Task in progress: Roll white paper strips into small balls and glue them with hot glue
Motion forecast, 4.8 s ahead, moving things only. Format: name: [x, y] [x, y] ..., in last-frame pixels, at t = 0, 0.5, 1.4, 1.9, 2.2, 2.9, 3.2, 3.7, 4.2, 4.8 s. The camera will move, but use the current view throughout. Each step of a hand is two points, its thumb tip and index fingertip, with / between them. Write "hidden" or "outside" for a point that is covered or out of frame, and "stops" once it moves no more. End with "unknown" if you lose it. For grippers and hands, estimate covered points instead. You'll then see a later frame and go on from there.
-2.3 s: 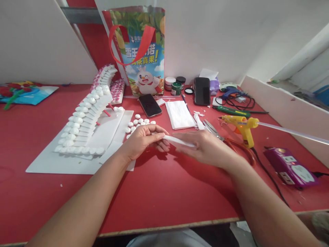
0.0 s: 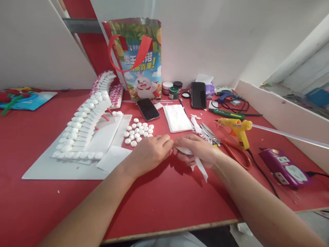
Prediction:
white tissue paper piece: [189, 153] [170, 146] [193, 164] [170, 140] [166, 142] [187, 166] [184, 166] [186, 164] [186, 163] [187, 161]
left hand: [169, 146]/[165, 152] [169, 142]/[167, 154] [167, 143]/[162, 151] [165, 137]/[169, 149] [166, 140]/[168, 148] [168, 141]/[167, 150] [169, 139]/[171, 146] [170, 139]/[175, 140] [170, 138]/[170, 141] [169, 137]/[172, 138]
right hand: [173, 144]/[177, 153] [174, 148]/[179, 156] [173, 144]/[177, 150] [176, 140]/[178, 149] [174, 141]/[172, 149] [170, 136]/[174, 140] [172, 136]/[174, 140] [169, 136]/[175, 140] [174, 132]/[174, 138] [172, 136]/[177, 138]

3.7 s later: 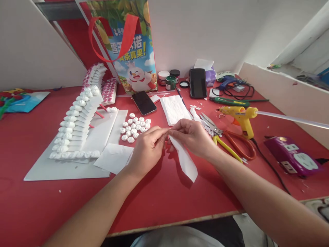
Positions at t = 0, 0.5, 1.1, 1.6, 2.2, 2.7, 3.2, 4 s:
white tissue paper piece: [185, 159] [185, 157] [187, 155] [189, 155] [189, 153] [184, 159] [185, 154] [188, 150]
right hand: [165, 131]/[172, 135] [171, 126]/[171, 132] [169, 130]/[175, 133] [172, 135]/[173, 135] [171, 133]/[174, 135] [170, 132]/[171, 135] stops

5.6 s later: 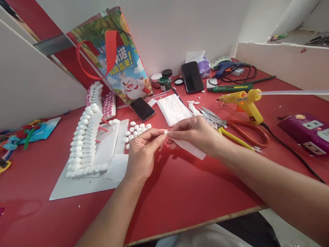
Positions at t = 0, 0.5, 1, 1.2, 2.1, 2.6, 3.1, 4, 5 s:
white tissue paper piece: [188, 147] [180, 146] [185, 144] [184, 146] [179, 156] [179, 152] [184, 150] [179, 145] [180, 149]
left hand: [166, 135]/[165, 132] [165, 135]/[172, 130] [163, 133]/[168, 130] [161, 133]/[166, 130] [163, 135]/[173, 125] [163, 134]/[169, 129] [163, 133]/[165, 132] [163, 132]/[166, 130] [164, 134]/[172, 128]
right hand: [165, 135]/[169, 139] [169, 131]/[167, 138] [169, 120]/[168, 137] [168, 123]/[166, 137] [166, 131]/[169, 138] [166, 133]/[166, 138] [166, 128]/[164, 135] [167, 129]/[167, 134] [166, 133]/[165, 138]

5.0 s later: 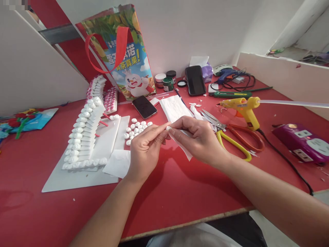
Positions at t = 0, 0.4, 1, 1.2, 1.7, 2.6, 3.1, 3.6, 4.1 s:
white tissue paper piece: [182, 148] [181, 137] [177, 135] [182, 138] [176, 141] [167, 129] [173, 132] [177, 139] [183, 137]
left hand: [168, 132]/[176, 127] [162, 127]/[166, 129] [160, 125]/[165, 126] [167, 131]/[171, 131] [165, 128]/[168, 128] [165, 128]/[169, 128] [168, 131]/[174, 122] [166, 128]/[171, 122] [167, 129]/[171, 126]
right hand: [170, 131]/[168, 136] [163, 176]/[138, 161] [189, 139]/[171, 137] [183, 114]/[174, 118] [162, 129]/[170, 142] [166, 128]/[171, 136] [170, 125]/[171, 134] [168, 120]/[170, 133] [171, 122]/[168, 132]

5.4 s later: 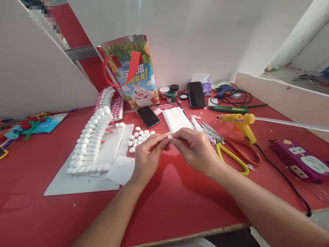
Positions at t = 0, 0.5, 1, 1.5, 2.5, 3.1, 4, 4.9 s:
white tissue paper piece: [171, 138] [170, 138] [175, 144] [180, 144] [172, 139] [172, 140] [177, 144] [170, 134]
left hand: [169, 141]/[175, 134] [166, 139]/[171, 136] [169, 139]/[173, 135] [168, 139]/[172, 137] [167, 138]/[172, 134] [169, 141]/[175, 134] [167, 139]/[173, 135] [167, 138]/[174, 127]
right hand: [173, 140]/[173, 147] [168, 136]/[172, 145] [171, 139]/[172, 146] [171, 130]/[173, 145] [170, 137]/[172, 147] [172, 139]/[170, 148] [172, 130]/[166, 140] [169, 136]/[170, 144]

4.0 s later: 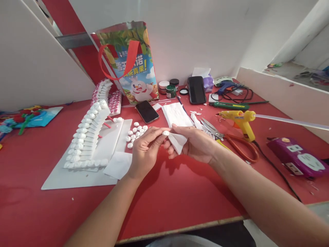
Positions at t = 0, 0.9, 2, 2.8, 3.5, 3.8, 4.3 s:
white tissue paper piece: [176, 141] [169, 130] [168, 130] [171, 135] [166, 131] stops
left hand: [166, 135]/[173, 131] [166, 134]/[173, 123] [168, 135]/[172, 127] stops
right hand: [171, 126]/[165, 136] [168, 132]/[168, 140] [172, 135]/[172, 142] [175, 120]/[168, 134] [167, 135]/[165, 138] [166, 134]/[167, 139] [167, 132]/[169, 139]

